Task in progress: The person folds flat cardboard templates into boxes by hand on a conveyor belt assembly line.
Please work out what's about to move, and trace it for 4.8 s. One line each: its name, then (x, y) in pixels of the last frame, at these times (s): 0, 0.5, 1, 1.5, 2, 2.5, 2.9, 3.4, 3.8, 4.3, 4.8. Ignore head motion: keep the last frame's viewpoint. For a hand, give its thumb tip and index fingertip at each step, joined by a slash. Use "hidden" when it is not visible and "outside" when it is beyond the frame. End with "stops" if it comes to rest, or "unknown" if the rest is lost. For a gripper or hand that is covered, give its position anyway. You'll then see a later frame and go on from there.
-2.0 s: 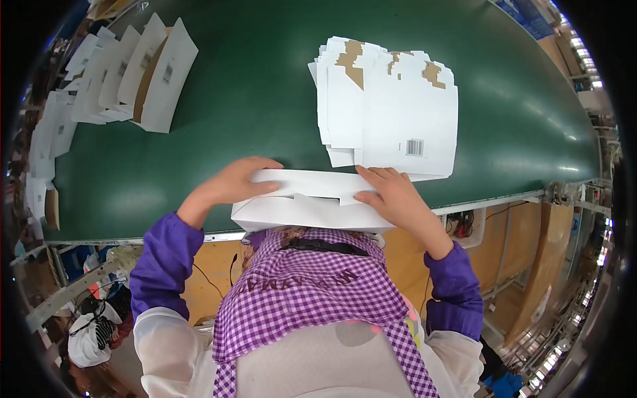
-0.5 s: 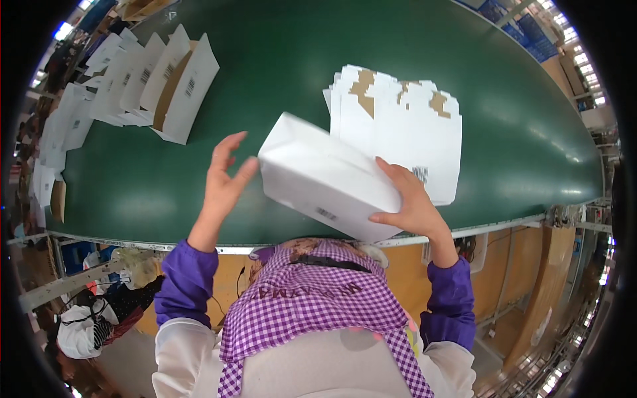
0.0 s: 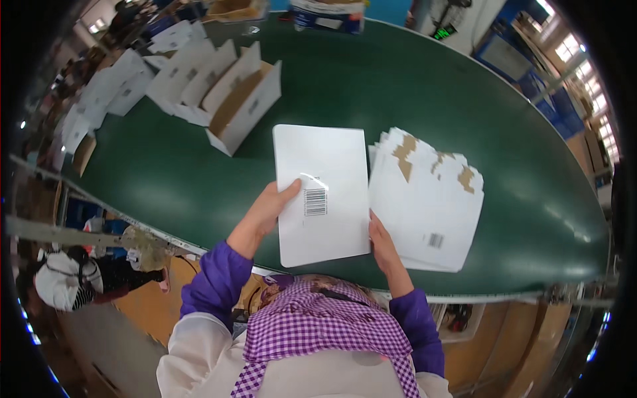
white cardboard box: (321, 195) (259, 124) (264, 126) stops
white cardboard box: (426, 201) (426, 201) (426, 201) (426, 201) (426, 201) (424, 205) (416, 205) (420, 217) (401, 217) (383, 223) (379, 228)
left hand: (301, 181)/(305, 184) (262, 102)/(254, 86) (335, 170)/(374, 171) (365, 191)/(395, 195) (377, 200)/(401, 206) (371, 202)/(368, 194) (381, 198)/(369, 187) (395, 190)/(398, 183) (351, 179)/(347, 166) (319, 154)/(320, 159) (347, 163)/(349, 163)
right hand: (368, 223)/(369, 211) (351, 241)/(358, 221) (367, 214)/(364, 201) (366, 220)/(363, 214) (378, 225)/(372, 219) (413, 218)/(417, 212) (448, 243)/(465, 244) (464, 240)/(479, 245) (463, 236)/(463, 228) (436, 252)/(444, 235) (433, 275)/(441, 262)

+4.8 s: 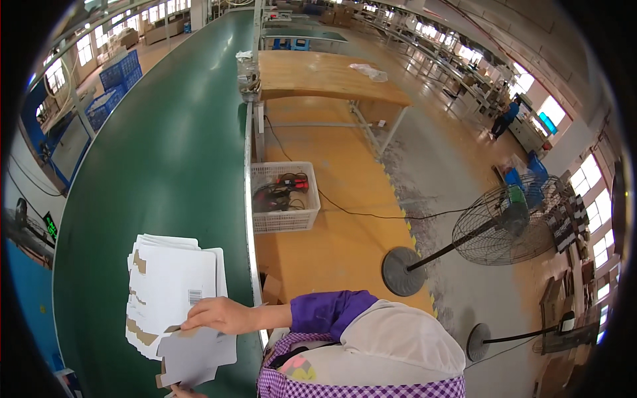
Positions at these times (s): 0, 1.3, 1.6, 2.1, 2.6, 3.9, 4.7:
white cardboard box: (197, 355) (209, 370) (212, 372) (211, 386) (216, 382) (227, 384) (228, 379)
left hand: (165, 376)/(166, 370) outside outside outside (216, 393)/outside (236, 395)/outside outside
right hand: (202, 326)/(187, 326) (202, 359)/(193, 348) (205, 364)/(207, 358) (213, 375)/(217, 368) (207, 337)/(203, 341) (222, 343)/(194, 334) (220, 333)/(209, 332)

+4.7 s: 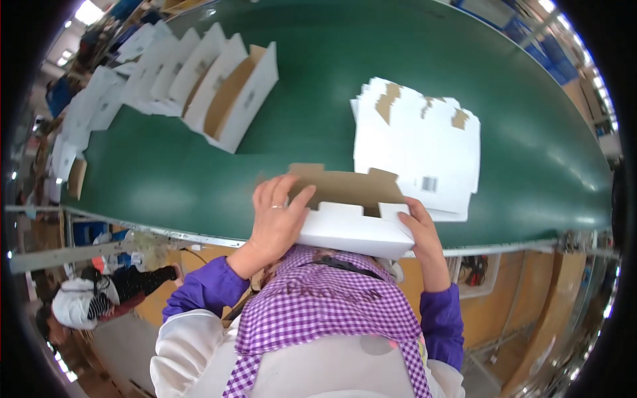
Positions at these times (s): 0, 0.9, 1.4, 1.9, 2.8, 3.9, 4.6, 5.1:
white cardboard box: (343, 211) (339, 214) (339, 225) (338, 224) (337, 228) (312, 133) (278, 91) (259, 56)
left hand: (302, 212)/(307, 190) (283, 206)/(286, 178) (288, 211)/(290, 205) (304, 221)/(304, 190) (297, 218)/(302, 195) (285, 156)/(287, 148) (275, 108)/(264, 82) (276, 163)/(222, 153)
right hand: (401, 217)/(399, 199) (400, 213)/(401, 189) (396, 232)/(390, 216) (378, 230)/(382, 201) (385, 230)/(381, 203) (355, 168)/(356, 158) (352, 191)/(358, 169) (295, 120)/(313, 100)

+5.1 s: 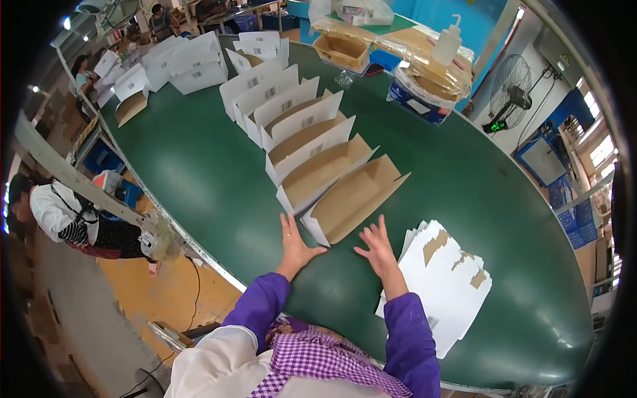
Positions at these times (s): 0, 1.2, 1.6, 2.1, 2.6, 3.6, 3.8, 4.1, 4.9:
white cardboard box: (443, 284) (443, 284) (435, 292) (422, 298) (382, 290) (316, 314) (318, 312) (336, 305) (364, 311)
left hand: (323, 249)/(286, 213) (363, 232)/(347, 210) (395, 280)/(387, 256) (380, 268)/(385, 261) (346, 247)/(333, 232) (305, 237)/(286, 230) (307, 242)/(290, 233) (315, 253)/(293, 243) (296, 277)/(305, 250)
right hand: (366, 230)/(382, 217) (440, 297)/(450, 290) (448, 320)/(463, 321) (454, 311)/(456, 314) (448, 303)/(449, 294) (385, 343)/(376, 332) (390, 340)/(386, 328) (405, 328)/(409, 312) (402, 321)/(424, 301)

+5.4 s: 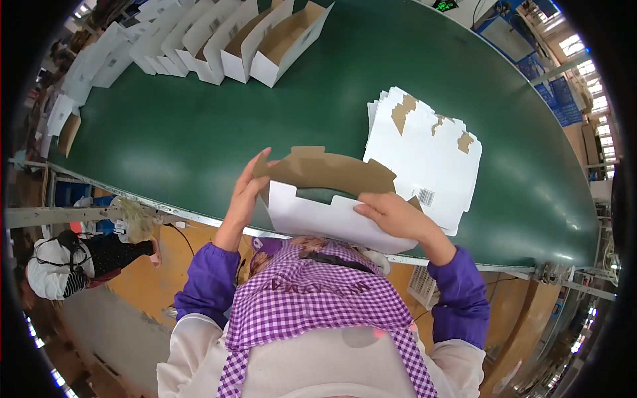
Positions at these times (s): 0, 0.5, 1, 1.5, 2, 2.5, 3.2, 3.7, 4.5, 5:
white cardboard box: (333, 199) (327, 207) (337, 212) (341, 203) (338, 205) (337, 208) (340, 212) (341, 220) (342, 213) (342, 172)
left hand: (265, 181)/(268, 152) (341, 238)/(353, 196) (339, 248)/(367, 219) (336, 243)/(347, 213) (337, 240)/(347, 211) (278, 183)/(269, 156) (282, 193)/(288, 169) (301, 199)/(300, 183) (305, 190)/(310, 172) (264, 182)/(278, 184)
right hand: (359, 210)/(363, 212) (348, 214)/(353, 219) (384, 211)/(389, 199) (413, 200)/(411, 199) (397, 213)/(391, 205) (389, 215)/(387, 206) (398, 219)/(397, 205) (389, 226)/(389, 216) (381, 239)/(387, 199) (388, 210)/(395, 167)

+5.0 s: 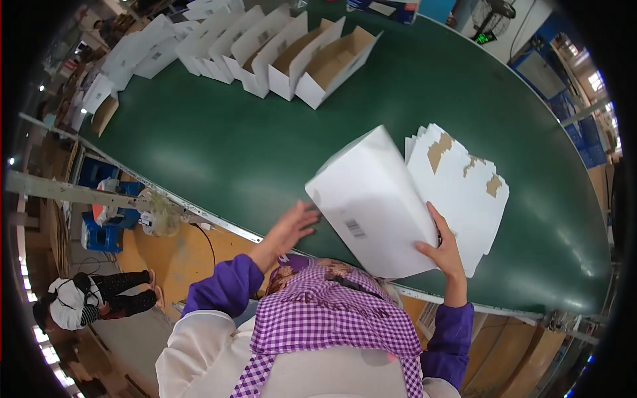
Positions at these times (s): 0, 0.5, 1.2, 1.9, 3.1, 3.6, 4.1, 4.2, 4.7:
white cardboard box: (376, 204) (248, 168) (208, 142) stops
white cardboard box: (460, 194) (460, 194) (445, 202) (452, 202) (410, 208) (384, 212) (356, 222) (353, 224) (352, 229)
left hand: (299, 201)/(311, 205) (224, 144)/(228, 146) (336, 164)/(341, 150) (406, 193)/(398, 172) (345, 178)/(344, 168) (343, 161)/(316, 156) (335, 167)/(303, 166) (332, 169)/(301, 168) (326, 170)/(303, 168)
right hand: (414, 248)/(427, 206) (391, 215)/(398, 201) (476, 229)/(490, 229) (475, 229)/(489, 229) (464, 225)/(467, 216) (455, 231)/(455, 218) (430, 238)/(428, 227) (428, 239)/(426, 228) (423, 252)/(423, 240)

